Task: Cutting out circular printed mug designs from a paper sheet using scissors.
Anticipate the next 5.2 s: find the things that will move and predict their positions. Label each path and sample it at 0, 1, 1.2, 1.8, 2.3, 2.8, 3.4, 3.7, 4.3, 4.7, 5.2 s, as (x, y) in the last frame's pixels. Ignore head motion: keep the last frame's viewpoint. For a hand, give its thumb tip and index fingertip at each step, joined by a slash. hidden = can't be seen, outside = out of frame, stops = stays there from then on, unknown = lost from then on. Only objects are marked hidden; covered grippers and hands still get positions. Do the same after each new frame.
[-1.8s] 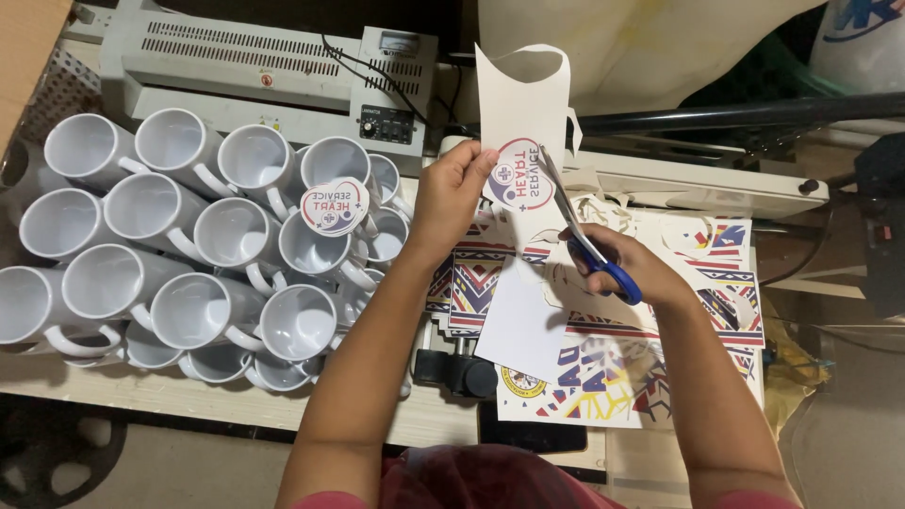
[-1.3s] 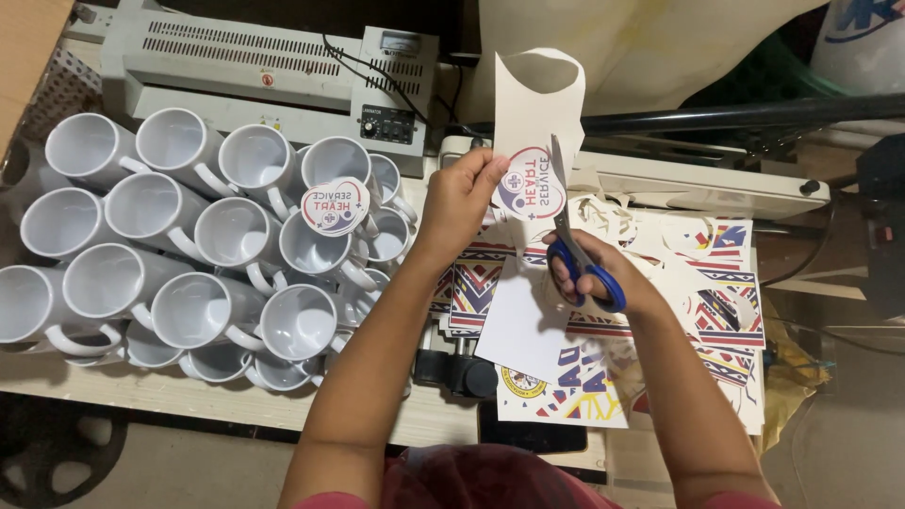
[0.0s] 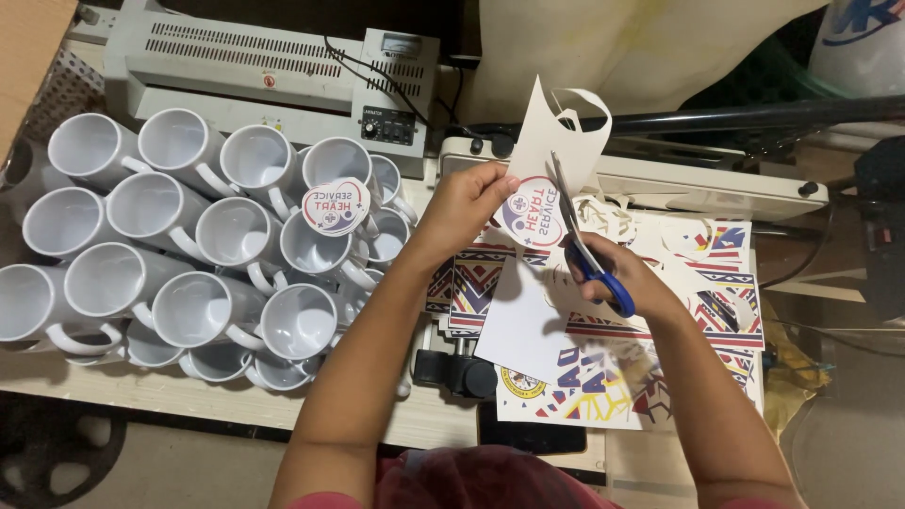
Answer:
blue-handled scissors: (578, 247) (570, 231) (573, 235) (579, 238) (581, 241) (584, 241) (588, 243) (588, 243) (589, 240) (588, 245) (580, 248)
round Service Heart paper design: (534, 211) (533, 179) (530, 179) (524, 181) (527, 199) (524, 197) (532, 199) (535, 201) (542, 196) stops
left hand: (517, 182)/(522, 184) (528, 180)/(534, 183) (525, 178)/(532, 181) (516, 178)/(526, 177) (524, 191)/(529, 194) (522, 190)/(524, 198) (529, 185)/(529, 196) (534, 188)/(530, 201) (544, 203)/(544, 194) (536, 195)/(541, 186) (532, 192)/(536, 186)
right hand: (583, 298)/(561, 242) (567, 271)/(548, 223) (565, 273)/(551, 229) (575, 284)/(565, 228) (596, 294)/(561, 241) (589, 295)/(569, 243) (600, 297)/(574, 241) (595, 295)/(576, 241) (591, 289)/(572, 244) (587, 291)/(570, 246) (576, 293)/(561, 248)

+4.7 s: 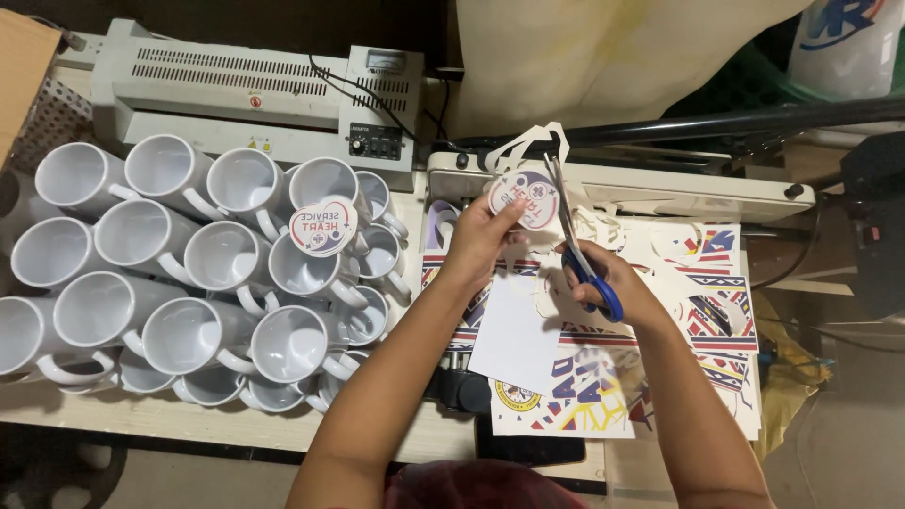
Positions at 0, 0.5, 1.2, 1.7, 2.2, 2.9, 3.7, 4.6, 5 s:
blue-handled scissors: (574, 250) (566, 254) (561, 257) (559, 260) (565, 273) (445, 233) (442, 221) (678, 258) (680, 252)
round Service Heart paper design: (523, 199) (523, 200) (519, 195) (520, 199) (490, 194) (346, 220) (341, 215) (322, 223) (322, 223)
left hand: (521, 202)/(526, 193) (516, 200)/(521, 193) (508, 193)/(509, 201) (509, 197)/(510, 203) (473, 185)/(467, 192) (332, 208)/(337, 191) (373, 264)/(361, 195) (565, 248)/(580, 225) (547, 221)/(546, 216)
right hand: (574, 296)/(557, 251) (563, 299)/(548, 253) (568, 305)/(546, 257) (557, 298)/(546, 260) (591, 313)/(549, 278) (415, 248)/(423, 209) (429, 261)/(440, 215) (643, 287)/(683, 247) (661, 270)/(682, 247)

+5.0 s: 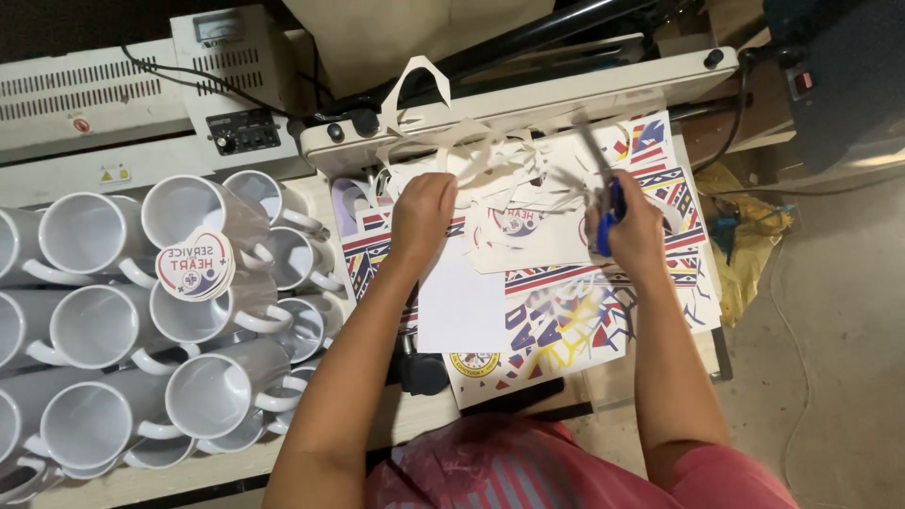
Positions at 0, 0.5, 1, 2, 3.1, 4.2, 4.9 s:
blue-handled scissors: (605, 184) (705, 127) (574, 185) (557, 212) (618, 178) (646, 157) (582, 190)
Service Heart printed paper piece: (518, 221) (518, 221) (518, 221) (518, 221) (504, 240) (447, 233) (514, 206)
white paper scrap with round hole: (577, 173) (615, 149) (516, 150) (502, 155) stops
white paper offcut: hidden (553, 218) (553, 218) (536, 226) (543, 218) hidden hidden
left hand: (454, 187)/(451, 182) (464, 210)/(454, 200) (505, 229)/(495, 201) (506, 215)/(505, 214) (500, 235)/(480, 259) (437, 212)/(451, 203) (499, 193)/(492, 188)
right hand: (589, 208)/(607, 177) (645, 155)/(686, 120) (557, 208)/(578, 173) (540, 247)/(558, 201) (572, 207)/(604, 157) (596, 198)/(635, 160) (542, 216)/(576, 180)

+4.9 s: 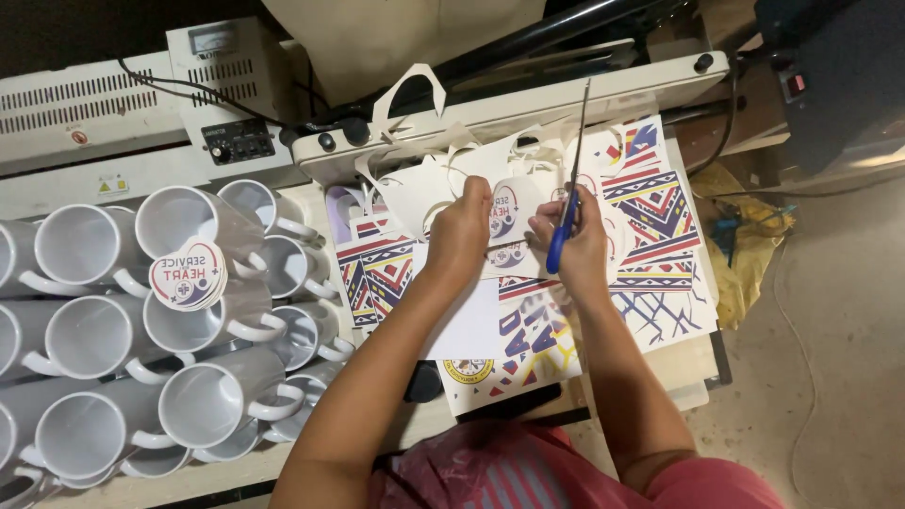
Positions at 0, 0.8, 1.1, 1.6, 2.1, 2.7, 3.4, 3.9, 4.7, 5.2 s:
blue-handled scissors: (571, 195) (534, 148) (477, 112) (382, 252) (382, 244) (405, 237) (432, 234) (424, 239) (435, 245) (432, 245)
Service Heart printed paper piece: (502, 212) (422, 183) (371, 163) (308, 140) (318, 140) (321, 139) (356, 165) (357, 193) (360, 212) (334, 218)
left hand: (489, 199)/(482, 194) (382, 194)/(374, 191) (344, 182)/(349, 169) (288, 176)/(292, 158) (307, 179)/(303, 150) (301, 177)/(286, 139) (327, 193)/(321, 152) (323, 203)/(333, 170) (322, 199)/(340, 187) (296, 183)/(313, 173)
right hand: (533, 221)/(566, 185) (480, 191)/(503, 153) (423, 163)/(450, 116) (393, 333)/(367, 247) (379, 314)/(361, 239) (385, 298)/(389, 235) (417, 300)/(414, 233) (431, 315)/(409, 234) (447, 317)/(420, 243) (432, 313)/(421, 245)

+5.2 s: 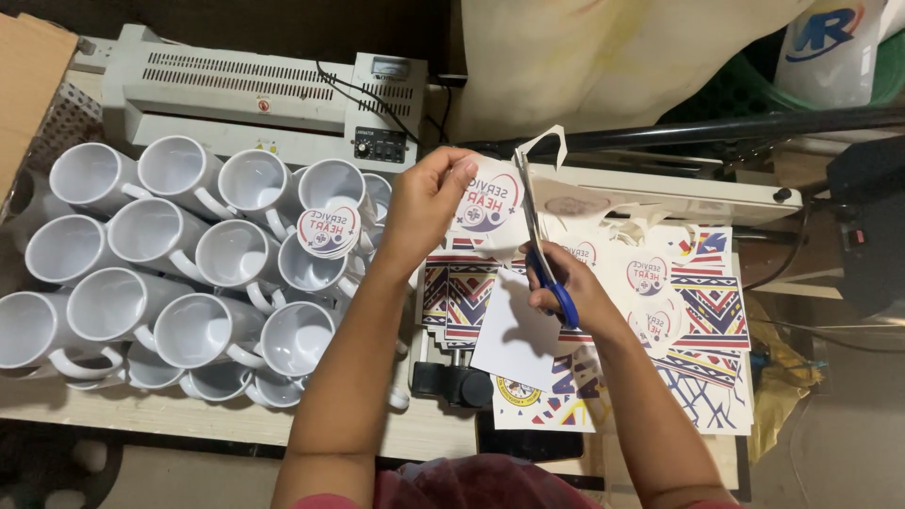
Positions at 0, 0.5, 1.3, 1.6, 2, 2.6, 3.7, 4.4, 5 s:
blue-handled scissors: (539, 252) (538, 255) (552, 258) (555, 261) (559, 263) (548, 253) (558, 263) stops
Service Heart printed paper piece: (485, 201) (484, 207) (505, 189) (504, 189) (521, 200) (527, 206) (520, 221) (516, 234) (508, 216)
left hand: (473, 165)/(480, 165) (482, 167)/(486, 158) (497, 200)/(500, 186) (489, 188)/(496, 182) (509, 196)/(515, 192) (519, 203)/(522, 206) (510, 202)/(514, 199) (514, 209)/(516, 201) (512, 186)/(513, 178)
right hand: (530, 302)/(521, 253) (543, 311)/(522, 262) (551, 305)/(534, 254) (556, 314)/(542, 267) (565, 317)/(542, 263) (561, 309)/(522, 266) (564, 317)/(536, 261) (566, 322)/(541, 268) (558, 322)/(547, 268)

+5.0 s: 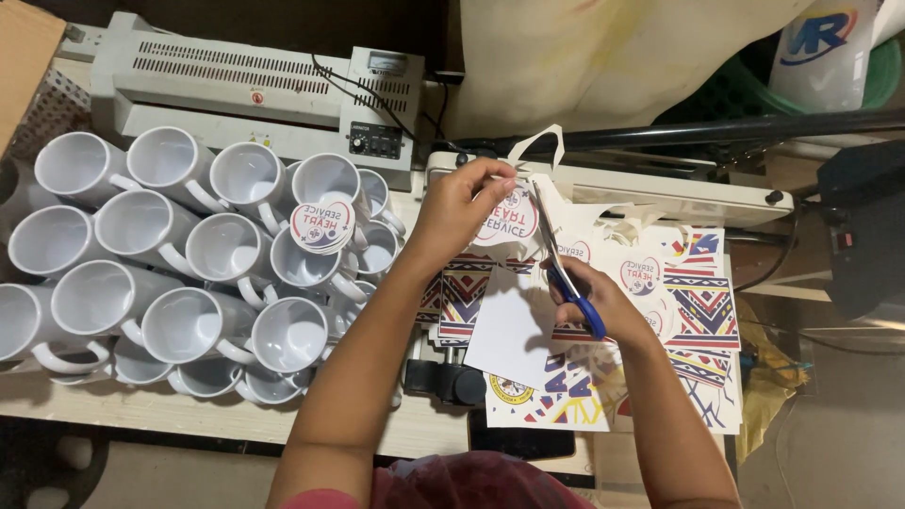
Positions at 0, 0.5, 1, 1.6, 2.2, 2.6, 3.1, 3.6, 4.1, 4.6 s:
blue-handled scissors: (557, 266) (559, 256) (551, 256) (552, 256) (548, 255) (552, 255) (547, 260) (552, 262) (570, 267) (419, 176)
Service Heart printed paper piece: (506, 215) (519, 187) (512, 179) (519, 199) (515, 196) (520, 204) (513, 202) (519, 209) (507, 223) (370, 229)
left hand: (511, 184)/(512, 177) (488, 209)/(477, 201) (501, 195)/(493, 186) (521, 208)/(526, 200) (511, 199)/(518, 194) (518, 207)/(522, 200) (508, 202)/(515, 194) (514, 208)/(521, 206) (500, 219)/(499, 211) (368, 221)/(371, 201)
right hand: (555, 322)/(544, 267) (548, 304)/(539, 255) (542, 308)/(530, 259) (560, 308)/(531, 256) (541, 307)/(530, 257) (555, 307)/(533, 257) (544, 312)/(529, 263) (548, 312)/(533, 262) (568, 306)/(554, 261) (395, 212)/(405, 166)

